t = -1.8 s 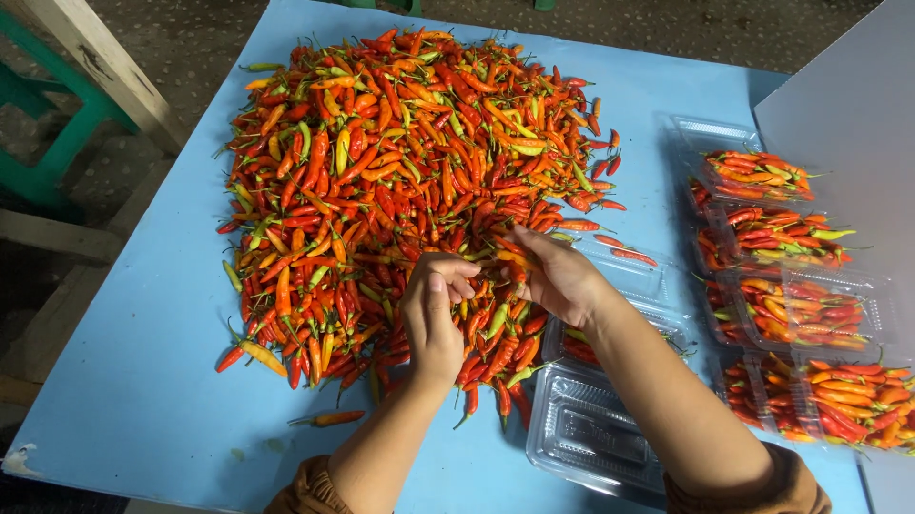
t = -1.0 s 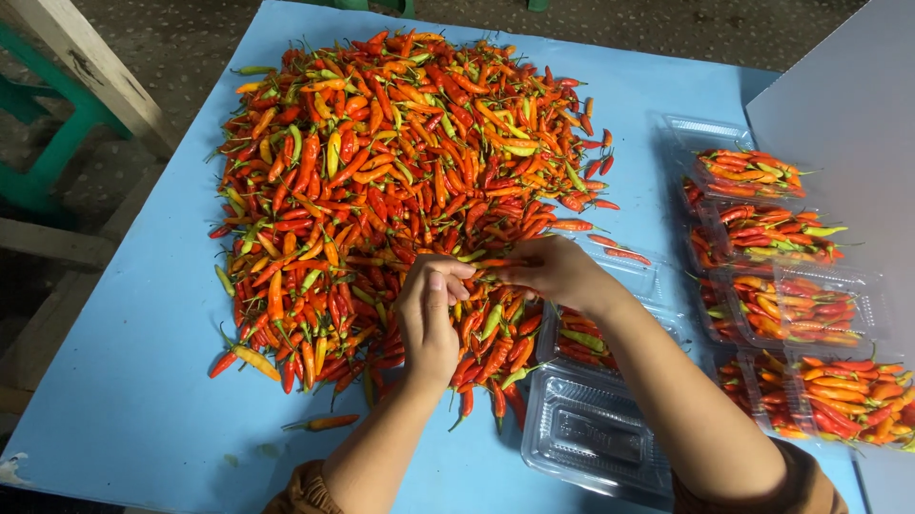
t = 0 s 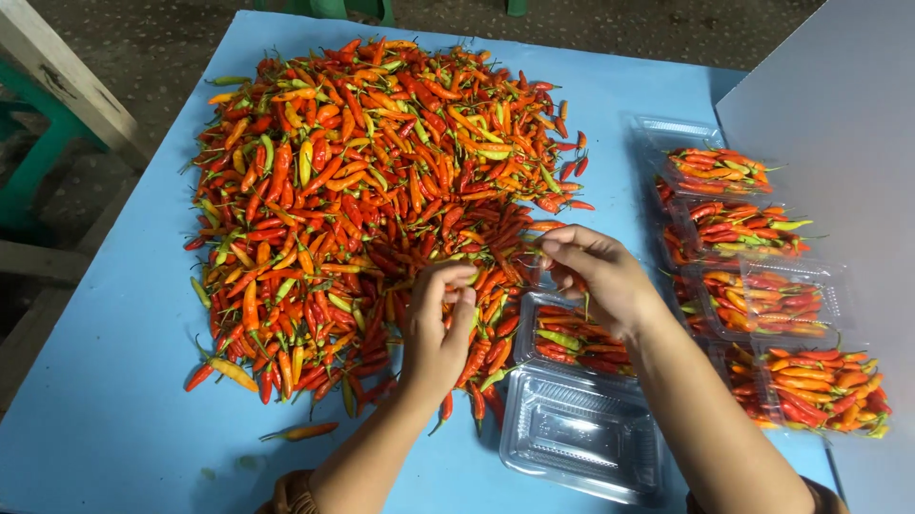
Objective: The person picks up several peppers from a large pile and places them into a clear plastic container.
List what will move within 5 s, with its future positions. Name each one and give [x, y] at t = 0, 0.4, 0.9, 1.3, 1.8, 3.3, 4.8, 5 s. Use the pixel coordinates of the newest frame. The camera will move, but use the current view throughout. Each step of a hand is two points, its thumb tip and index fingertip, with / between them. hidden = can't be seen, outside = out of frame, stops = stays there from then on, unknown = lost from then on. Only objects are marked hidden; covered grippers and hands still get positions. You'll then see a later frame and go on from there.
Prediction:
small bunch of orange and red chili peppers: [558, 266] [561, 288] [586, 301] [585, 305] [612, 300] [646, 302] [657, 309] [658, 304]
left hand: [469, 289]/[474, 273] [520, 285]/[570, 274] [545, 285]/[560, 281] [553, 298]/[554, 298] [524, 278]/[518, 279] [587, 353]/[596, 351] [571, 332]/[576, 337] [572, 331]/[582, 330]
right hand: [549, 246]/[540, 247] [542, 289]/[540, 274] [573, 305]/[559, 289] [574, 313]/[567, 294] [602, 313]/[595, 291] [634, 307]/[625, 292] [623, 309]/[626, 298] [630, 306]/[628, 291]

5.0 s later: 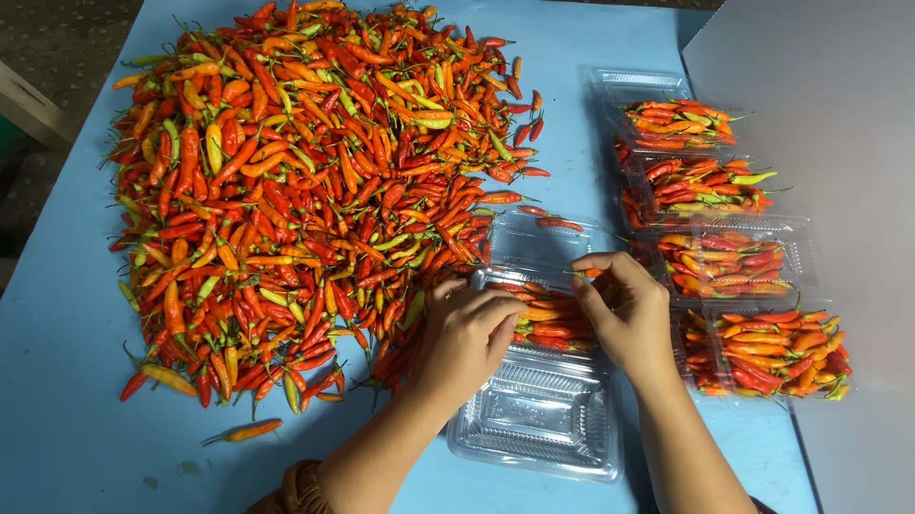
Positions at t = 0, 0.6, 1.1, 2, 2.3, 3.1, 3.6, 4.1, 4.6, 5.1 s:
small bunch of orange and red chili peppers: [599, 281] [583, 281] [548, 301] [555, 307] [544, 310] stops
left hand: [514, 314]/[525, 312] [518, 317]/[529, 305] [524, 318]/[526, 307] [522, 346]/[538, 327] [526, 339]/[536, 326] [520, 318]/[529, 310] [518, 314]/[528, 302] [508, 305]/[520, 281] [514, 308]/[517, 291] [496, 304]/[511, 285]
right hand: [577, 283]/[575, 267] [594, 291]/[568, 271] [534, 314]/[529, 291] [580, 303]/[563, 281] [605, 299]/[612, 227] [564, 296]/[555, 268] [574, 284]/[585, 259] [590, 268]/[595, 270] [543, 299]/[546, 269] [548, 293]/[545, 289]

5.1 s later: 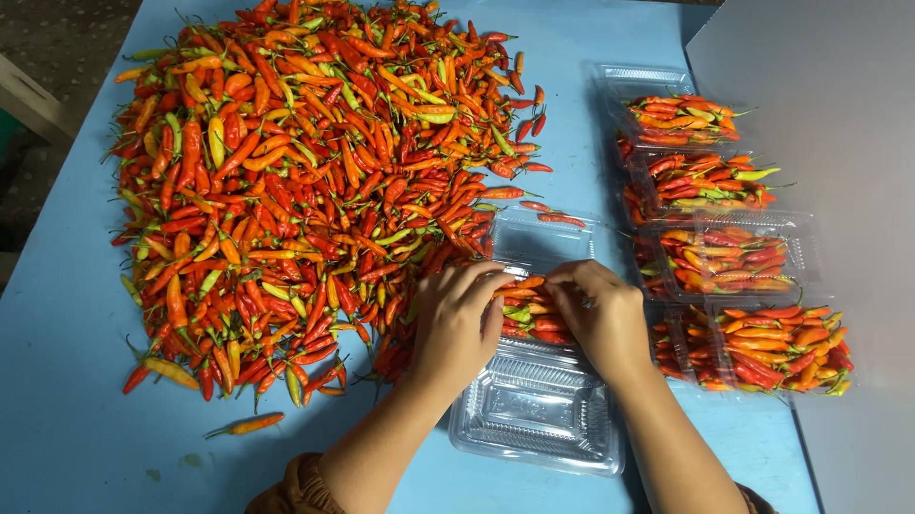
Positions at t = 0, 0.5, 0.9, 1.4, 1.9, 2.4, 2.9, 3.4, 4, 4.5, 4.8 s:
left hand: [498, 298]/[512, 279] [506, 305]/[515, 278] [516, 305]/[513, 283] [521, 312]/[512, 286] [417, 270]/[419, 228] [364, 261]/[389, 244] [329, 264]/[357, 252] [330, 265]/[357, 254] [331, 262]/[358, 253] stops
right hand: [550, 287]/[546, 283] [531, 298]/[523, 284] [523, 301]/[519, 288] [520, 306]/[519, 298] [501, 344]/[510, 272] [475, 335]/[466, 290] [418, 287]/[401, 286] [431, 294]/[412, 289] [419, 295]/[375, 302] [424, 294]/[386, 304] [414, 296]/[395, 296]

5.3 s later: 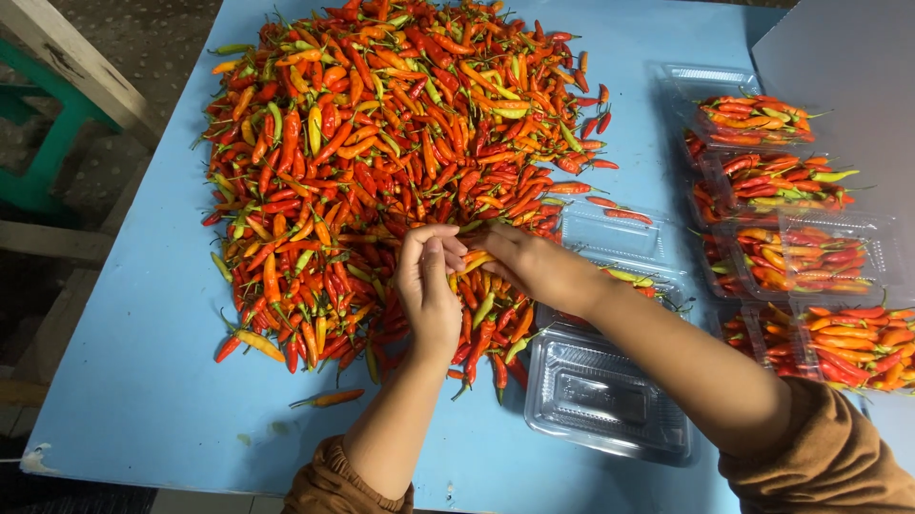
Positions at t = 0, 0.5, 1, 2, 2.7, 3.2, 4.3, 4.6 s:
yellow-orange chili pepper: [476, 263] [556, 253] [640, 276] [593, 282] [586, 286] [586, 284] [590, 283] [601, 295]
orange chili pepper: [478, 254] [574, 244] [652, 272] [630, 281] [624, 285] [616, 287] hidden hidden
left hand: [433, 242]/[457, 234] [515, 262]/[528, 252] [581, 305]/[599, 291] [574, 300]/[581, 289] [562, 290]/[566, 282] [564, 291]/[567, 280] [564, 292]/[568, 280] [580, 300]/[585, 291]
right hand: [473, 265]/[464, 250] [572, 270]/[558, 257] [643, 281]/[631, 262] [639, 289]/[624, 271] [628, 296]/[633, 290] [623, 294]/[617, 287] [612, 303]/[617, 301] [614, 310]/[619, 281]

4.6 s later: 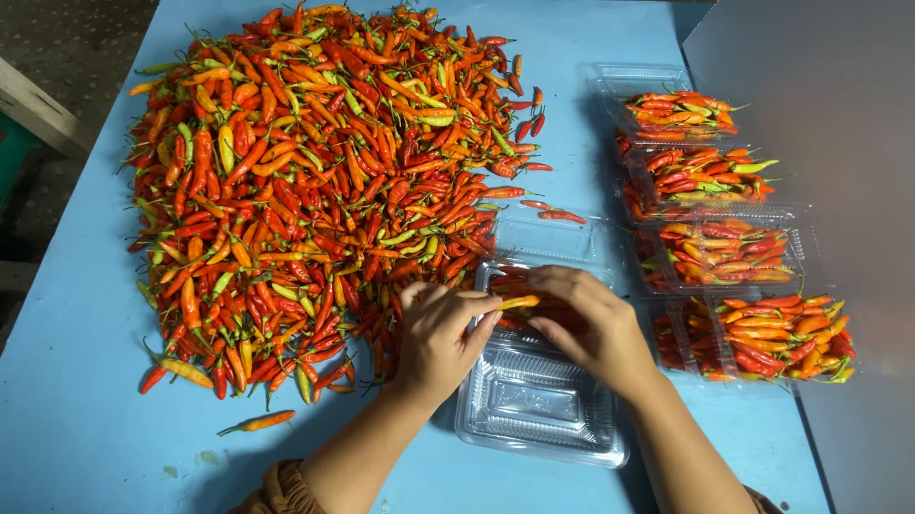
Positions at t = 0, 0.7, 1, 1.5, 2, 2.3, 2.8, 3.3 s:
yellow-orange chili pepper: [518, 303] [567, 262] [566, 267] [569, 277] [566, 287] hidden hidden hidden
left hand: [497, 309]/[501, 300] [524, 345]/[525, 322] [511, 331]/[517, 314] [506, 321]/[511, 291] [507, 322]/[514, 293] [506, 322]/[515, 295] [505, 322]/[515, 295] [483, 309]/[494, 284]
right hand: [530, 317]/[531, 288] [586, 274]/[593, 276] [590, 275]/[595, 271] [590, 280]/[587, 271] [584, 294]/[578, 282] [590, 294]/[582, 284] [577, 295]/[574, 285] [572, 291]/[564, 273]

